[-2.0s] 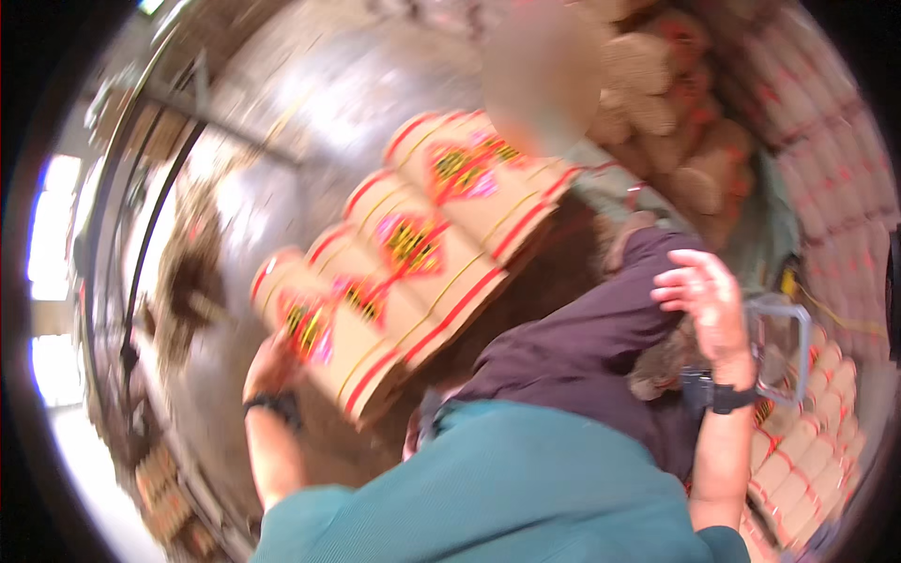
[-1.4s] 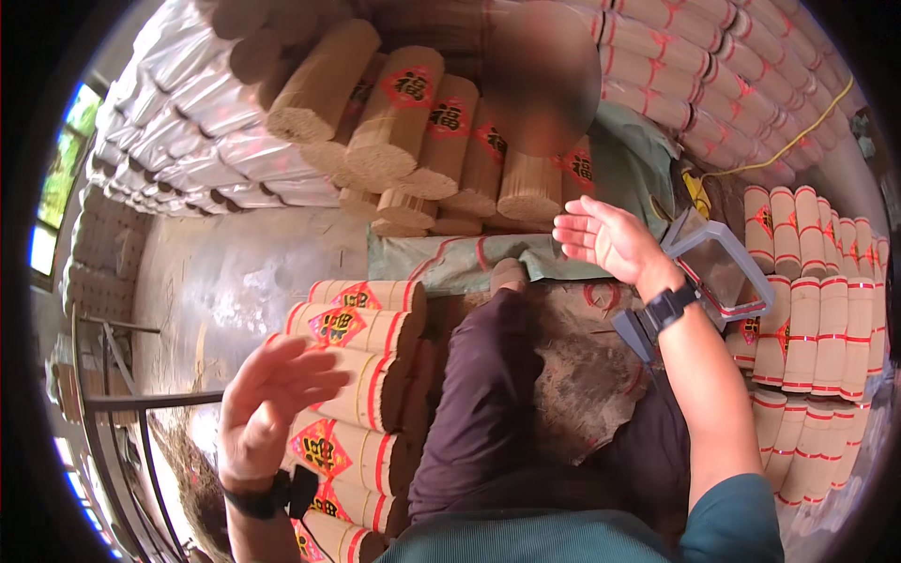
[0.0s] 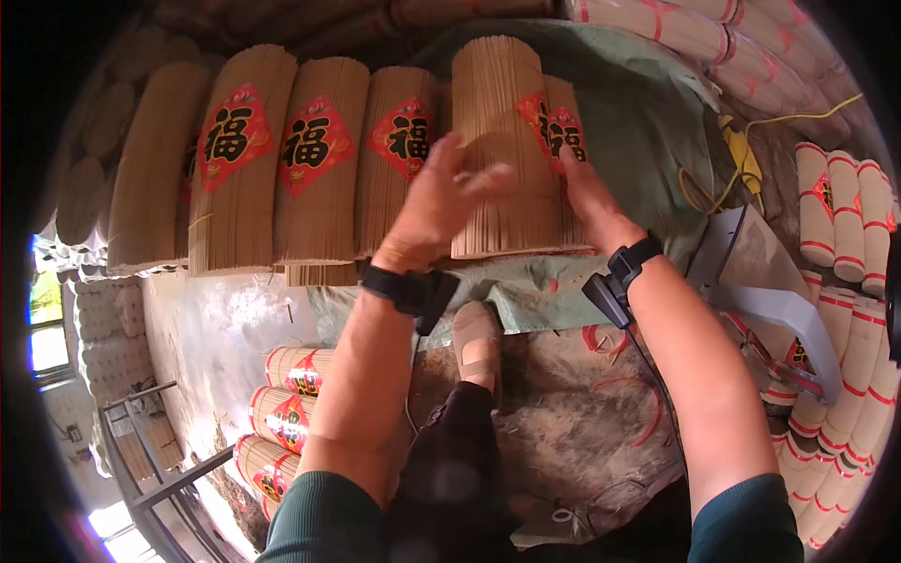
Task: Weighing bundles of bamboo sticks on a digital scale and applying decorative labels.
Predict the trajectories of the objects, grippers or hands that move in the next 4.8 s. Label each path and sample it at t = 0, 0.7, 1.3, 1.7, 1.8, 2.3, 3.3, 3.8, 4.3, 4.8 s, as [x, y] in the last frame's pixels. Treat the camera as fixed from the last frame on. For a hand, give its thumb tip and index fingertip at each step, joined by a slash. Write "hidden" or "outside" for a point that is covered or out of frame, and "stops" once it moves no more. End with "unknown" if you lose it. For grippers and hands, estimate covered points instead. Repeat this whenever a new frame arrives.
bamboo stick bundle with red diamond label: [503, 146] [509, 170] outside outside [637, 551] [608, 480] [594, 453] [609, 446] [601, 453] [606, 444]
left hand: [485, 168]/[450, 151] [510, 198]/[481, 170] outside/[619, 435] outside/[639, 508] [618, 553]/[623, 489] [592, 478]/[588, 454] [588, 440]/[568, 413] [601, 430]/[581, 409] [596, 430]/[577, 412] [593, 424]/[574, 408]
right hand: [552, 150]/[539, 167] [571, 170]/[538, 173] [773, 448]/[708, 390] [675, 558]/[673, 482] [644, 546]/[662, 481] [604, 492]/[634, 458] [640, 434]/[610, 427] [653, 435]/[622, 424] stops

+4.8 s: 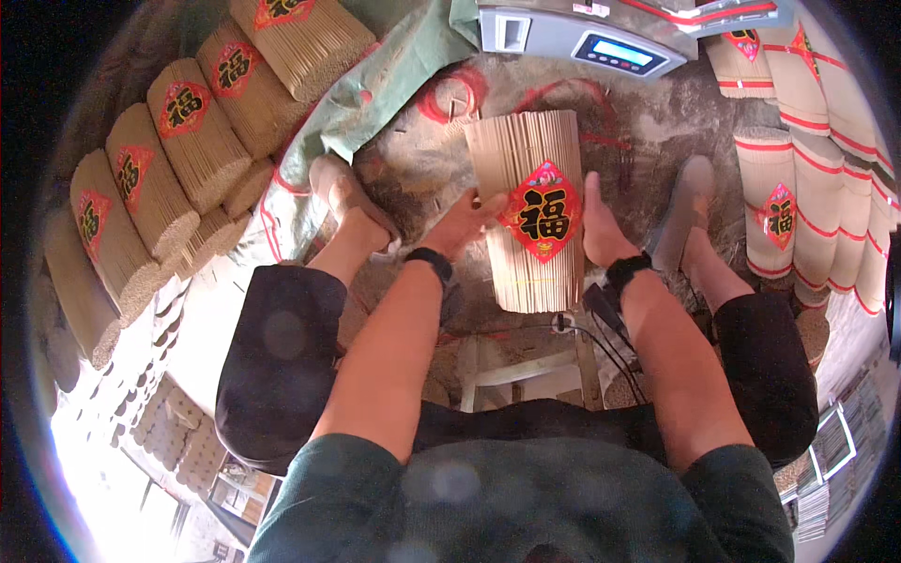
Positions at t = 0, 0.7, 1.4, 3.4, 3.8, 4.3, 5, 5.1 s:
bamboo stick bundle with red diamond label: [529, 213] [527, 218] [527, 234] [539, 294] [545, 293] [572, 277] outside [590, 544]
left hand: [498, 196]/[486, 193] [501, 198]/[493, 196] [501, 212]/[488, 200] [490, 291]/[503, 248] [490, 293]/[498, 234] [478, 282]/[524, 182] [327, 509]/[590, 306] [332, 515]/[595, 313]
right hand: [586, 173]/[551, 185] [582, 180]/[544, 190] [592, 181]/[559, 192] [558, 323]/[569, 245] [570, 334]/[573, 244] [695, 210]/[606, 179] unknown

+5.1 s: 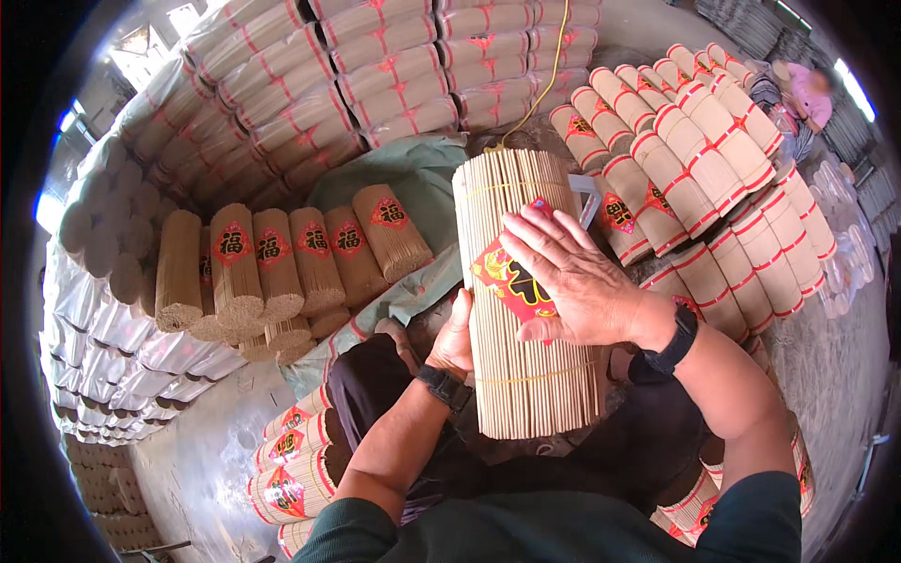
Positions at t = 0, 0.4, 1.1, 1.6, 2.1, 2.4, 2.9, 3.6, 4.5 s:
bamboo stick bundle with red diamond label: [528, 293] [529, 299] [543, 299] [531, 272] [530, 271] stops
left hand: [455, 283]/[518, 270] [465, 292]/[511, 292] [529, 269]/[533, 275] [512, 244]/[517, 258] [513, 245]/[518, 257] [514, 244]/[520, 259] [517, 248]/[521, 263] [520, 274]/[520, 280] [520, 274]/[517, 278]
right hand: [519, 338]/[510, 230] [584, 247]/[548, 259] [573, 277]/[553, 279] [554, 249]/[539, 256] [553, 249]/[539, 256] [555, 251]/[540, 258] [562, 260]/[541, 272] [542, 271]/[543, 273] [538, 275]/[547, 272]

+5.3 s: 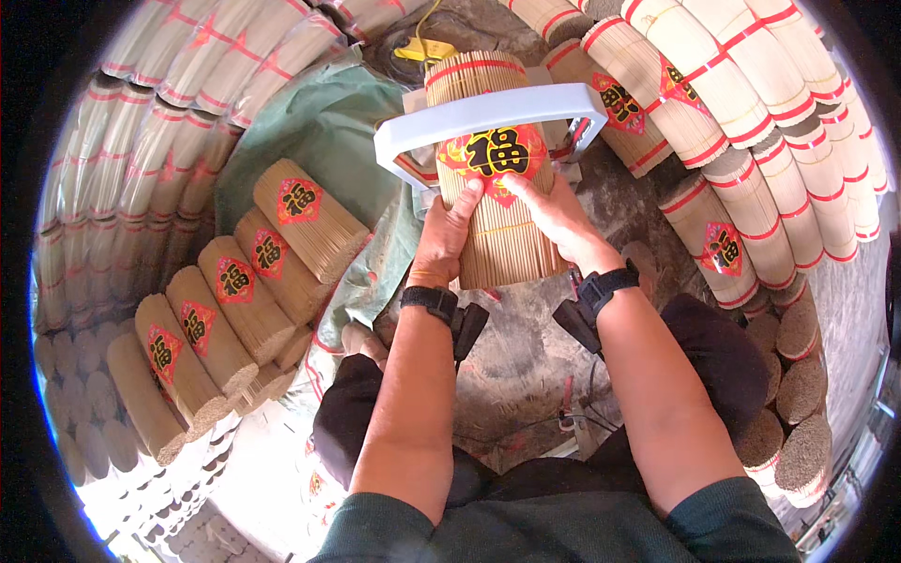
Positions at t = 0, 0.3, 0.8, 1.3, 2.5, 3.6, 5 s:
bamboo stick bundle with red diamond label: [496, 169] [495, 165] [496, 165] [493, 165] [498, 170] [526, 331] [505, 393]
left hand: [477, 183]/[478, 182] [475, 180]/[476, 179] [476, 178]/[479, 177] [473, 176]/[470, 182] [470, 194]/[473, 185] [496, 393]/[498, 329] [267, 462]/[368, 357]
right hand: [507, 176]/[515, 162] [507, 175]/[513, 166] [505, 173]/[521, 166] [512, 178]/[529, 171] [555, 232]/[533, 202] [549, 368]/[538, 330] [713, 409]/[646, 338]

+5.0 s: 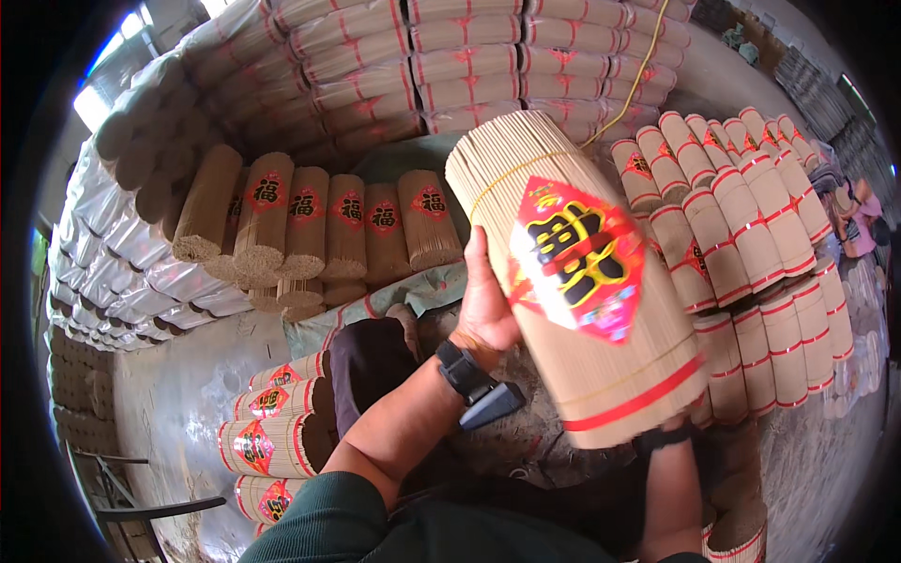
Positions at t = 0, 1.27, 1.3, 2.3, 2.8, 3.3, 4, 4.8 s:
bamboo stick bundle with red diamond label: [577, 274] [517, 334] [518, 334] [529, 339] [520, 330] [545, 336] [564, 332] [372, 333]
left hand: [468, 229]/[548, 224] [546, 262]/[550, 277] [547, 261]/[551, 277] [546, 262]/[551, 279] [548, 273]/[549, 287] [554, 275]/[553, 288] [556, 277]/[557, 291] [341, 310]/[406, 307]
right hand: [663, 360]/[628, 326] [587, 293]/[572, 292] [586, 293]/[572, 291] [578, 299]/[569, 297] [578, 295]/[566, 296] [578, 297]/[565, 299] [587, 296]/[571, 297] [535, 317]/[496, 300]

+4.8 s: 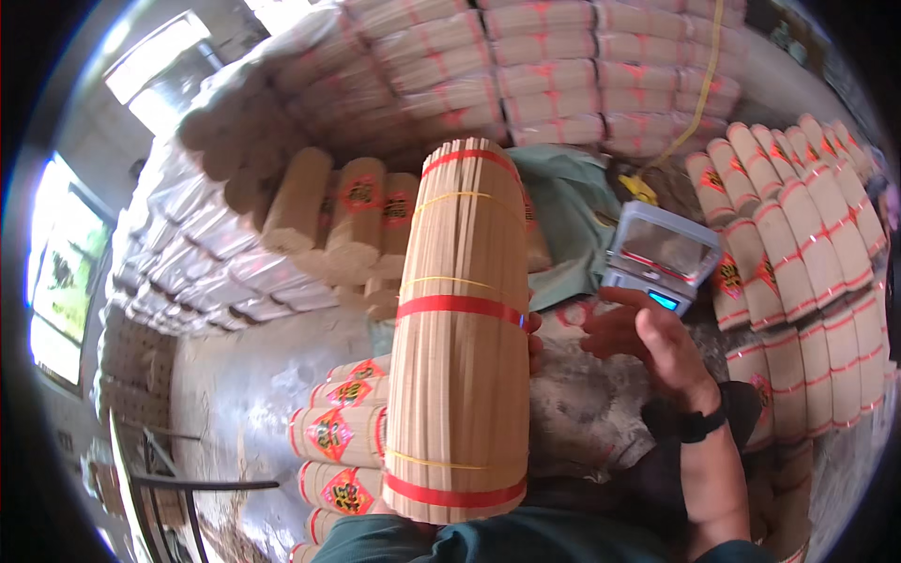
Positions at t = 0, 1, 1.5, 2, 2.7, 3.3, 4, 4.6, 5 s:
bamboo stick bundle with red diamond label: [462, 331] [309, 475] [337, 495] [319, 412] stops
bamboo stick bundle with red diamond label: [535, 232] [535, 232] [535, 232] [535, 232] [535, 232] [523, 222] [530, 221] [530, 220] [539, 191]
left hand: [464, 295]/[523, 297] [296, 476]/[307, 449] [307, 511]/[318, 494] [329, 507]/[338, 511] [415, 108]/[441, 114] [520, 226]/[500, 232] [523, 217]/[497, 224] [511, 218]/[525, 230] [498, 195]/[528, 200]
right hand: [645, 310]/[607, 295] [513, 359]/[500, 352] [493, 366]/[486, 361] [513, 366]/[503, 361] [551, 191]/[544, 209] [546, 231]/[553, 244] [553, 225]/[547, 244] [543, 207]/[556, 235] [587, 178]/[584, 201]

